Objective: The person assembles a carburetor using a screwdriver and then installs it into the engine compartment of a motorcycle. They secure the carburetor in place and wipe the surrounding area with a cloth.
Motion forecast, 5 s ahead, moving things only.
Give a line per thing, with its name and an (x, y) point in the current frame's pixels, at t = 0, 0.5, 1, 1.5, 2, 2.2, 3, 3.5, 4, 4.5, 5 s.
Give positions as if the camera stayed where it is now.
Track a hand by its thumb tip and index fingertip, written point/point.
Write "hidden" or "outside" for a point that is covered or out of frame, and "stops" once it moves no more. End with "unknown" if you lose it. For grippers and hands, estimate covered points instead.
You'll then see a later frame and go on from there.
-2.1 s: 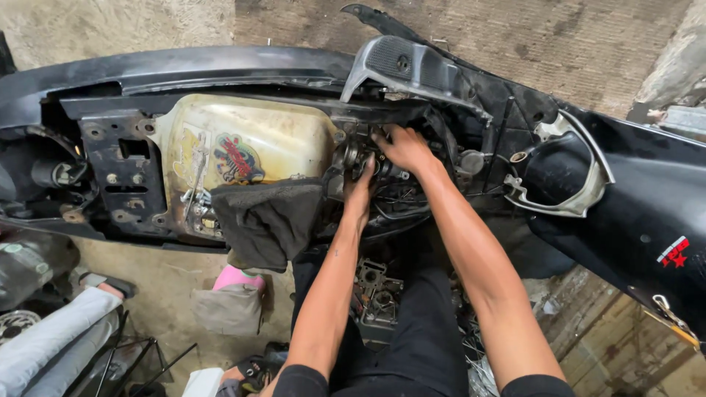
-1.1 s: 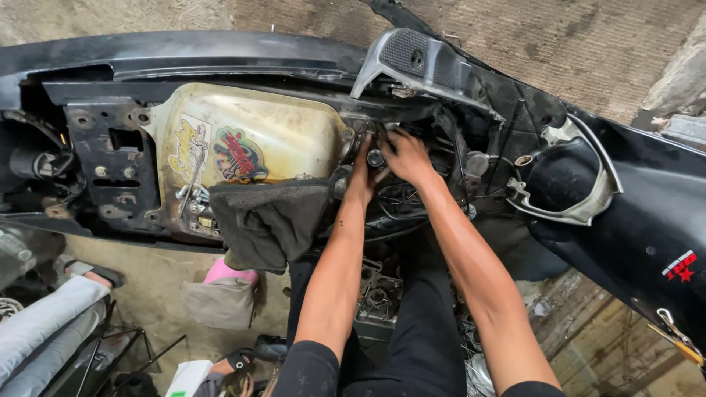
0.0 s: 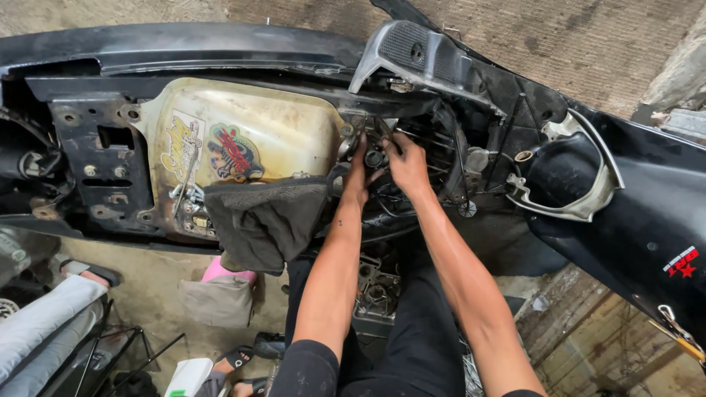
right hand: (385, 142)/(383, 140) (383, 142)/(380, 140) (380, 144)/(383, 145) (386, 140)/(389, 145) (387, 138)/(390, 145) (388, 138)/(391, 146) (379, 145)/(397, 145) (383, 140)/(394, 149) (378, 146)/(384, 152) (375, 130)/(379, 134) (378, 118)/(380, 126)

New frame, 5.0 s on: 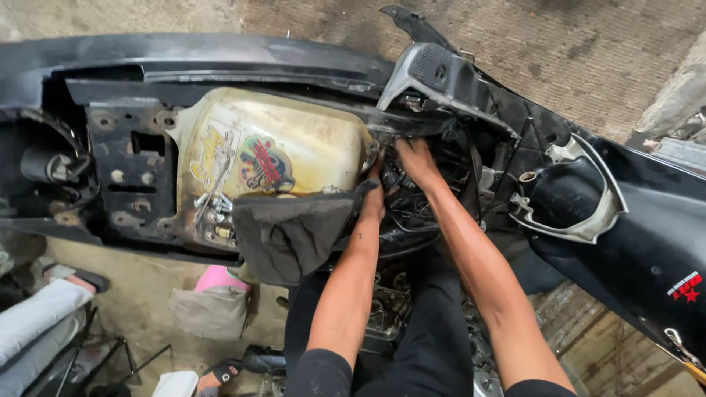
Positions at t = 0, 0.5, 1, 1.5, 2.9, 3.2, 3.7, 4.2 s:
right hand: (393, 133)/(393, 141) (398, 143)/(394, 148) (398, 139)/(394, 145) (394, 149)/(408, 155) (401, 156)/(404, 153) (402, 161)/(398, 156) (421, 186)/(424, 176) (412, 190)/(427, 170)

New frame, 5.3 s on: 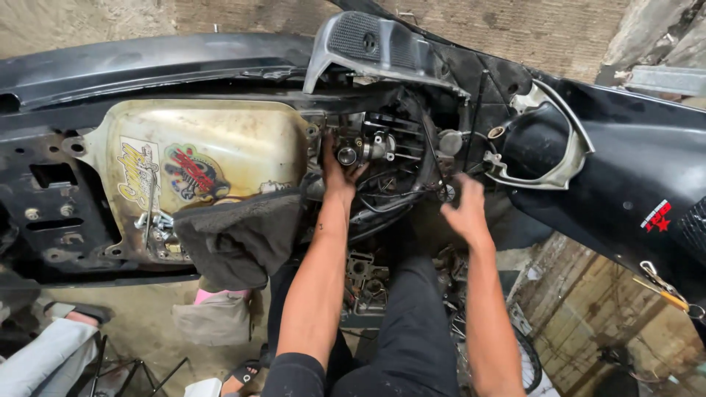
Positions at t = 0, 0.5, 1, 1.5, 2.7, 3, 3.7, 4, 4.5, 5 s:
throttle slide with black cap and cable: (449, 194) (443, 203) (421, 204) (364, 184) (366, 180) (363, 172) (356, 163) (355, 161) (355, 169) (358, 166)
left hand: (326, 130)/(342, 140) (328, 130)/(341, 141) (327, 131)/(340, 142) (334, 124)/(349, 135) (330, 133)/(344, 141) (337, 135)/(344, 138) (335, 126)/(348, 137) (335, 124)/(346, 133) (335, 130)/(347, 134) (340, 134)/(349, 141)
right hand: (445, 206)/(457, 176) (437, 216)/(450, 205) (419, 212)/(424, 201) (361, 187)/(369, 184) (355, 181)/(375, 173) (355, 175)/(373, 166) (351, 170)/(367, 156) (353, 169)/(367, 153) (349, 175)/(360, 156) (351, 172)/(368, 165)

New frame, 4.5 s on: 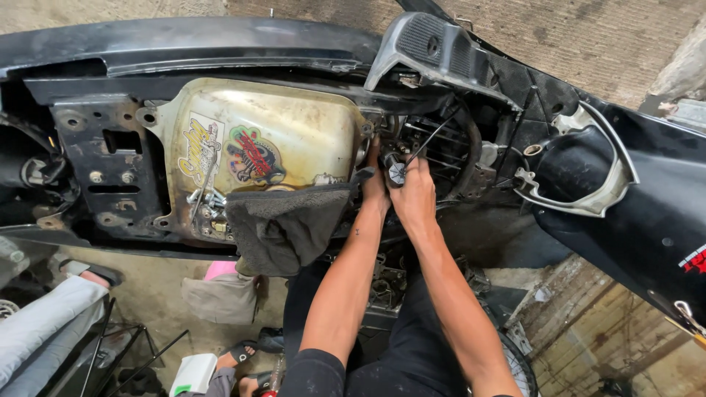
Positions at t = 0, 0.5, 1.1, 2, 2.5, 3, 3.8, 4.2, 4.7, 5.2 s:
throttle slide with black cap and cable: (396, 172) (397, 169) (402, 174) (393, 165) (390, 162) (388, 162) (392, 158) stops
right hand: (388, 177)/(402, 159) (389, 174)/(406, 169) (384, 170)/(407, 159) (391, 178)/(402, 157) (393, 174)/(402, 156) (389, 173)/(401, 155) (389, 166)/(394, 143) (388, 168)/(394, 146) (398, 172)/(410, 172) (394, 159)/(394, 148)

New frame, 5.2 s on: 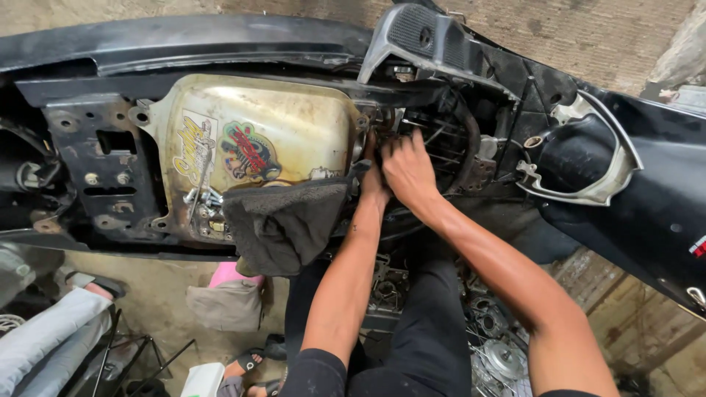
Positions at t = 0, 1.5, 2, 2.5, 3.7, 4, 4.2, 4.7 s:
left hand: (374, 128)/(387, 131) (376, 114)/(386, 129) (376, 122)/(385, 137) (379, 118)/(395, 139) (380, 116)/(388, 128) (383, 111)/(387, 132) (380, 112)/(387, 126) (355, 121)/(381, 123)

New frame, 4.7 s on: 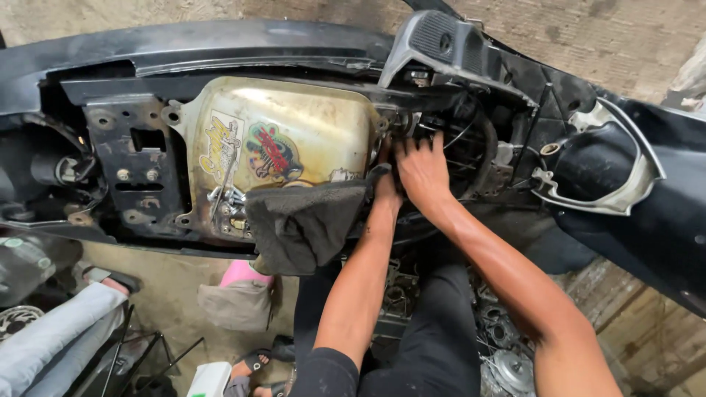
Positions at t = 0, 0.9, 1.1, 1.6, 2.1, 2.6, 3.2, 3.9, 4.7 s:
metal carburetor: (394, 150) (395, 152) (395, 152) (394, 152) (401, 147) (396, 148) (396, 150) (397, 148) (391, 166)
left hand: (369, 124)/(394, 127) (382, 129)/(396, 135) (388, 131)/(399, 135) (391, 137)/(400, 140) (393, 138)/(401, 143) (391, 141)/(400, 146) (390, 141)/(397, 149) (389, 138)/(395, 149) (403, 184)/(397, 174)
right hand: (400, 157)/(404, 145) (394, 161)/(408, 153) (390, 155)/(407, 148) (399, 162)/(404, 152) (404, 163)/(408, 156) (402, 164)/(402, 148) (404, 159)/(405, 149) (404, 173)/(401, 151) (433, 205)/(426, 197)

